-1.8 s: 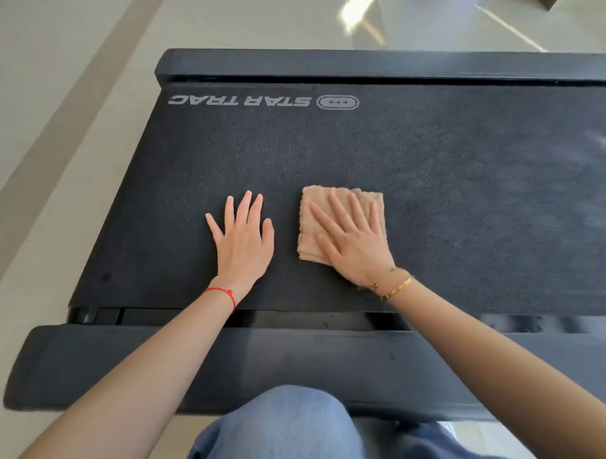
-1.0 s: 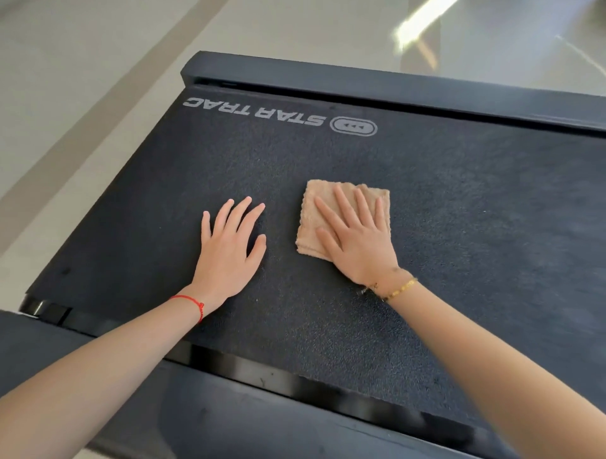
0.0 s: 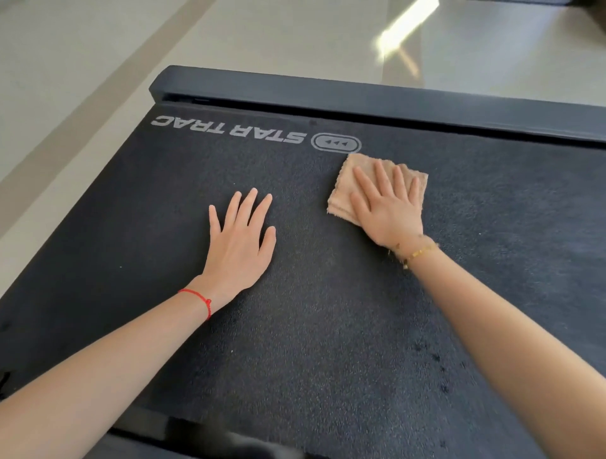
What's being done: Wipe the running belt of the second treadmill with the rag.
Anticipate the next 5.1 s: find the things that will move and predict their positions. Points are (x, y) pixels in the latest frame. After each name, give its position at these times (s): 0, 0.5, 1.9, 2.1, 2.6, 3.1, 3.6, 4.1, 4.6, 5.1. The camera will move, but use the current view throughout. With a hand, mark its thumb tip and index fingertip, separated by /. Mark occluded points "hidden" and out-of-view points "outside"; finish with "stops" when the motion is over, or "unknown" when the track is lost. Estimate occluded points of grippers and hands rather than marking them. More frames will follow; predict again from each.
folded beige rag: (378, 192) (334, 181) (402, 262) (395, 271) (433, 330) (464, 412) (462, 382) (473, 241) (498, 217) (495, 230)
left hand: (269, 226)/(265, 193) (268, 225)/(264, 193) (266, 244)/(260, 211) (273, 271)/(268, 234) (305, 292)/(299, 252) (356, 284)/(357, 248) (372, 274)/(372, 238) (378, 272)/(372, 234) (380, 271)/(371, 234) (385, 251)/(375, 216)
right hand: (356, 193)/(360, 169) (316, 184)/(313, 159) (379, 266)/(376, 231) (366, 274)/(368, 238) (404, 335)/(406, 291) (435, 415)/(433, 357) (436, 390)/(429, 337) (445, 239)/(446, 211) (475, 215)/(476, 191) (474, 231)/(472, 204)

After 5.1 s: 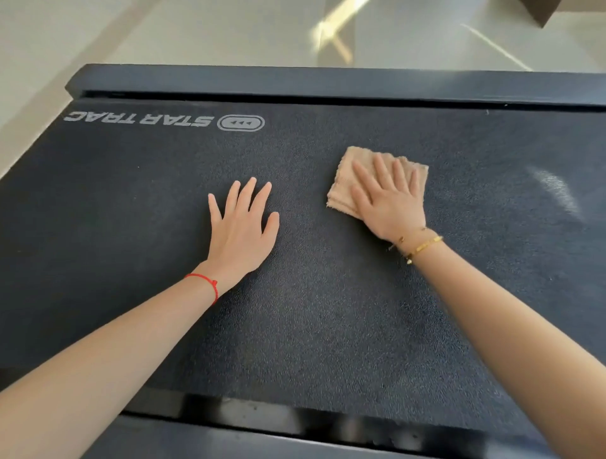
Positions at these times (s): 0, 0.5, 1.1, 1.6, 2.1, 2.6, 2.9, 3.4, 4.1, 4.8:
folded beige rag: (378, 185) (308, 125) (355, 186) (385, 214) (363, 306) (348, 314) (412, 244) (399, 350) (492, 296) (493, 210)
left hand: (273, 213)/(265, 182) (277, 208)/(269, 178) (276, 210)/(268, 180) (275, 214)/(267, 187) (268, 244)/(263, 214) (268, 244)/(261, 214) (269, 245)/(262, 214) (318, 238)/(319, 207) (358, 225)/(355, 196) (360, 225)/(351, 196)
right hand: (357, 188)/(359, 164) (286, 128)/(288, 110) (334, 192)/(330, 164) (360, 219)/(360, 190) (345, 320)/(334, 278) (320, 329)/(311, 286) (385, 250)/(388, 217) (381, 362)/(375, 311) (469, 298)/(460, 258) (470, 214)/(465, 187)

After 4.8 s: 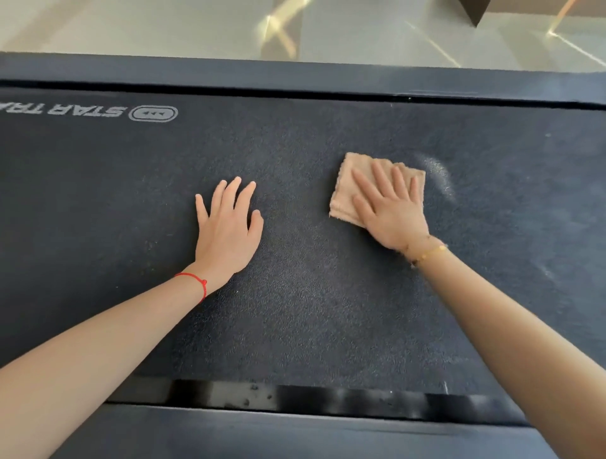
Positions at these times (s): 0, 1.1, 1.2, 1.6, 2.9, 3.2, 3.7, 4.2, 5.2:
folded beige rag: (378, 192) (317, 173) (336, 158) (278, 125) (353, 270) (412, 287) (392, 330) (411, 254) (455, 273)
left hand: (253, 209)/(248, 182) (258, 209)/(250, 179) (258, 209)/(250, 179) (258, 208)/(250, 179) (257, 210)/(250, 181) (288, 213)/(283, 183) (313, 221)/(308, 191) (314, 222)/(308, 191) (364, 208)/(360, 177)
right hand: (356, 197)/(356, 172) (299, 179)/(291, 155) (319, 162)/(315, 139) (258, 129)/(256, 111) (331, 282)/(321, 246) (392, 295)/(384, 258) (374, 347)/(358, 303) (384, 260)/(382, 227) (438, 276)/(429, 241)

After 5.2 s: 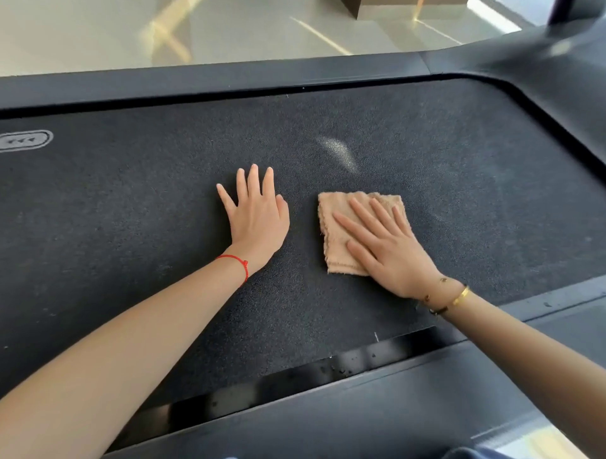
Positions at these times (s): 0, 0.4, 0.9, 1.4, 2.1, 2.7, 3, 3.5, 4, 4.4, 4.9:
folded beige rag: (365, 235) (346, 147) (361, 134) (343, 128) (348, 120) (374, 208) (368, 174) (414, 159) (427, 213) (431, 204) (456, 143)
left hand: (277, 195)/(267, 167) (278, 196)/(263, 169) (279, 196)/(265, 170) (279, 196)/(262, 170) (277, 197)/(262, 170) (276, 196)/(263, 171) (276, 196)/(263, 171) (275, 198)/(262, 173) (331, 187)/(317, 157) (360, 179)/(347, 151) (371, 176)/(354, 150)
right hand: (352, 241)/(340, 212) (327, 151)/(323, 132) (346, 139)/(339, 121) (329, 132)/(323, 115) (332, 125)/(326, 110) (366, 219)/(345, 195) (349, 184)/(340, 160) (396, 165)/(392, 144) (416, 222)/(400, 196) (415, 213)/(401, 188) (442, 146)/(436, 129)

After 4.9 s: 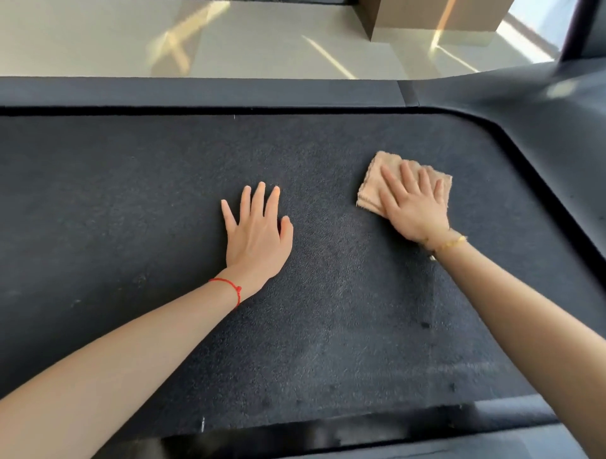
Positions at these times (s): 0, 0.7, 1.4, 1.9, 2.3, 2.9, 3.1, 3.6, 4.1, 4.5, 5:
folded beige rag: (404, 188) (380, 136) (395, 165) (388, 225) (334, 320) (369, 292) (378, 332) (422, 256) (534, 288) (463, 281) (478, 165)
left hand: (283, 216)/(273, 184) (284, 215)/(272, 184) (282, 214)/(272, 185) (278, 220)/(271, 191) (275, 238)/(269, 206) (274, 244)/(267, 213) (273, 243)/(268, 212) (301, 240)/(296, 209) (357, 227)/(356, 198) (364, 214)/(360, 185) (371, 211)/(359, 182)
right hand: (384, 190)/(386, 169) (358, 135)/(362, 121) (376, 169)/(375, 150) (370, 234)/(361, 206) (310, 342)/(295, 298) (344, 307)/(338, 268) (358, 351)/(346, 305) (397, 262)/(397, 229) (505, 285)/(511, 257) (441, 287)/(435, 251) (461, 164)/(462, 149)

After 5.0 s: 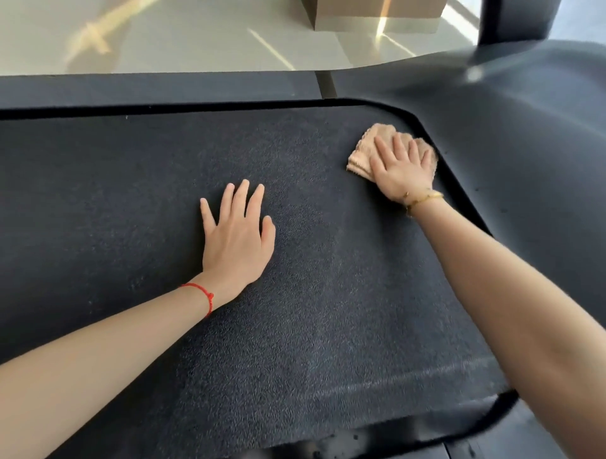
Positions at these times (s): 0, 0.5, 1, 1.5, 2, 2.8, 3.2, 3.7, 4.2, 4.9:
folded beige rag: (393, 157) (319, 139) (359, 174) (395, 212) (430, 256) (419, 264) (379, 324) (357, 223) (359, 141) (326, 175)
left hand: (266, 216)/(256, 184) (265, 216)/(256, 183) (266, 215)/(258, 184) (265, 216)/(257, 186) (265, 231)/(257, 198) (268, 255)/(258, 218) stops
right hand: (374, 157)/(379, 141) (300, 144)/(296, 124) (340, 178)/(337, 154) (371, 215)/(373, 189) (406, 262)/(407, 229) (390, 271)/(394, 235) (358, 341)/(348, 292) (332, 230)/(332, 199) (337, 144)/(341, 128) (309, 182)/(303, 157)

